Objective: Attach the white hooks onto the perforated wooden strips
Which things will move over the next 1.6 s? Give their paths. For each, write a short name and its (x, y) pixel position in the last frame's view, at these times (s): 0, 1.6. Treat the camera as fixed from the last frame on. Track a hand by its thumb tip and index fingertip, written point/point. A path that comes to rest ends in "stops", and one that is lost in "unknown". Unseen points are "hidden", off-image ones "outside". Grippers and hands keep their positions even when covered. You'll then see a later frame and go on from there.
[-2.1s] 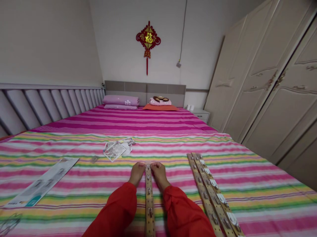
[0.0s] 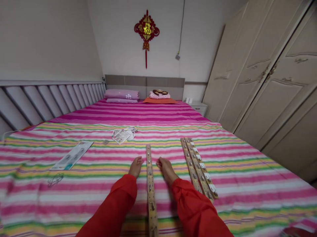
perforated wooden strip with metal hooks: (151, 191) (160, 187)
small white hook piece: (143, 159) (141, 166)
left hand: (143, 160)/(142, 158) (141, 168)/(139, 166)
right hand: (159, 156)/(159, 161) outside/(165, 234)

